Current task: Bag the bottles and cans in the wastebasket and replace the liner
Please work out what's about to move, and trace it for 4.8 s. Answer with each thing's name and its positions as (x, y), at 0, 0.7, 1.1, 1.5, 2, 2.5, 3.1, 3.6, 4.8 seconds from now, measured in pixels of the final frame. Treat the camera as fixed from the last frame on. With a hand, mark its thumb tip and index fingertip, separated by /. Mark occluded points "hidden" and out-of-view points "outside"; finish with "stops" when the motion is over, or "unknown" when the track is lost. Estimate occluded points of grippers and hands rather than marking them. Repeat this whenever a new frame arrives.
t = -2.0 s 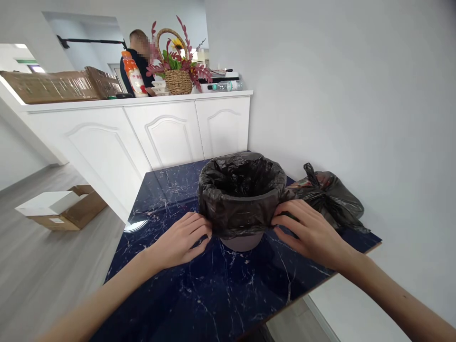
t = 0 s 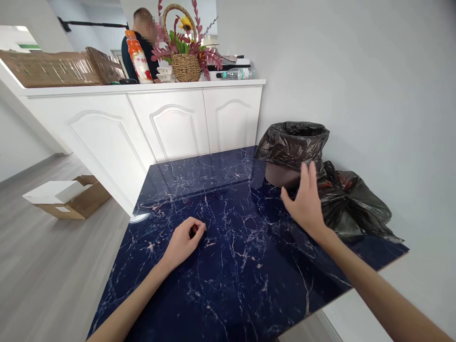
left hand: (206, 224)/(204, 230) (214, 209)/(212, 218) (215, 212)/(213, 220) stops
right hand: (281, 188)/(300, 162) (239, 206)/(235, 198) stops

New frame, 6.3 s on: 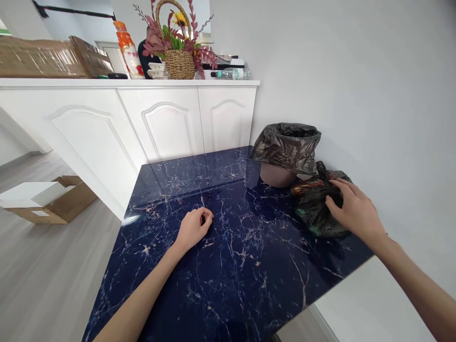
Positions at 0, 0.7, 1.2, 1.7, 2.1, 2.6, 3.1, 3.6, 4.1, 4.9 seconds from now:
filled black trash bag: (324, 204) (282, 221) (221, 210) (221, 216) (219, 214) (209, 210) (213, 209) (209, 209) (210, 209) (214, 221)
left hand: (212, 215)/(212, 220) (214, 221)/(213, 227) (204, 216)/(201, 205) (201, 221)/(203, 212) (190, 211)/(187, 208) (174, 210)/(177, 208) (193, 209)/(178, 199) (166, 205)/(156, 202) (200, 222)/(204, 217) (222, 274)/(228, 276)
right hand: (327, 195)/(328, 180) (280, 217)/(274, 206) (221, 209)/(215, 199) (233, 207)/(225, 202) (226, 216)/(220, 212) (240, 198)/(235, 194) (237, 204)/(236, 194) (252, 191)/(254, 189) (238, 209)/(240, 187) (239, 206)/(234, 191)

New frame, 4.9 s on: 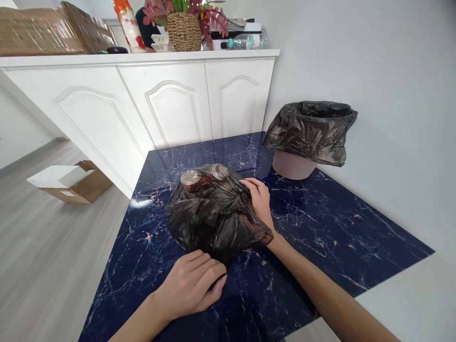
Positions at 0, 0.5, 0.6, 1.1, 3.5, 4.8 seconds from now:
clear bottle with teal cap: hidden hidden hidden (212, 230) (90, 201) (108, 198)
left hand: (221, 273)/(228, 276) (206, 239)/(201, 238) (207, 237)/(194, 247) (213, 257)/(203, 273) (62, 173)/(55, 169) (192, 229)/(198, 217)
right hand: (244, 198)/(239, 181) (244, 195)/(249, 182) (246, 194)/(251, 182) (251, 188)/(254, 186) (252, 195)/(246, 184) (251, 198)/(247, 186)

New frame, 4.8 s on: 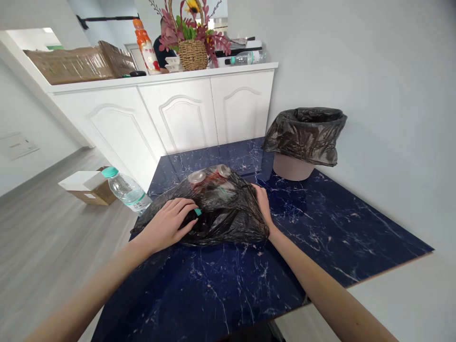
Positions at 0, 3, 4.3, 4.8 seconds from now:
clear bottle with teal cap: (206, 207) (119, 213) (116, 208) (116, 208)
left hand: (196, 220)/(201, 211) (106, 198)/(92, 198) (181, 248)/(193, 238) (194, 200)/(193, 190)

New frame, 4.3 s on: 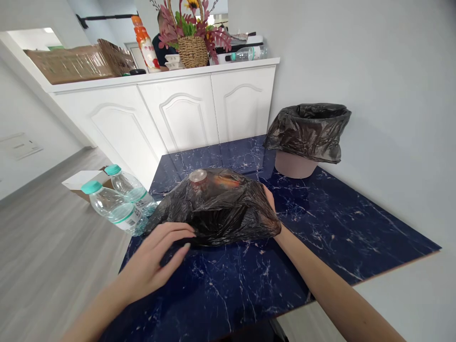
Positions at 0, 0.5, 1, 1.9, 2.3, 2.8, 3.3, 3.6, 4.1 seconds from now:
filled black trash bag: hidden (222, 205) (226, 195) (228, 197) (226, 215) stops
orange soda can: (199, 183) (199, 183) (203, 180) (218, 183) (225, 192) (221, 204) (212, 200) (201, 198) (201, 198)
orange soda can: (225, 181) (225, 181) (225, 181) (234, 184) (244, 186) (240, 196) (236, 195) (233, 188) (249, 177)
left hand: (183, 246)/(194, 237) (195, 198)/(194, 188) (209, 177)/(201, 171) (223, 184)/(218, 172) (231, 197)/(229, 179) (228, 210)/(230, 189) (219, 203)/(215, 182) (210, 197)/(199, 176) (199, 195)/(190, 171)

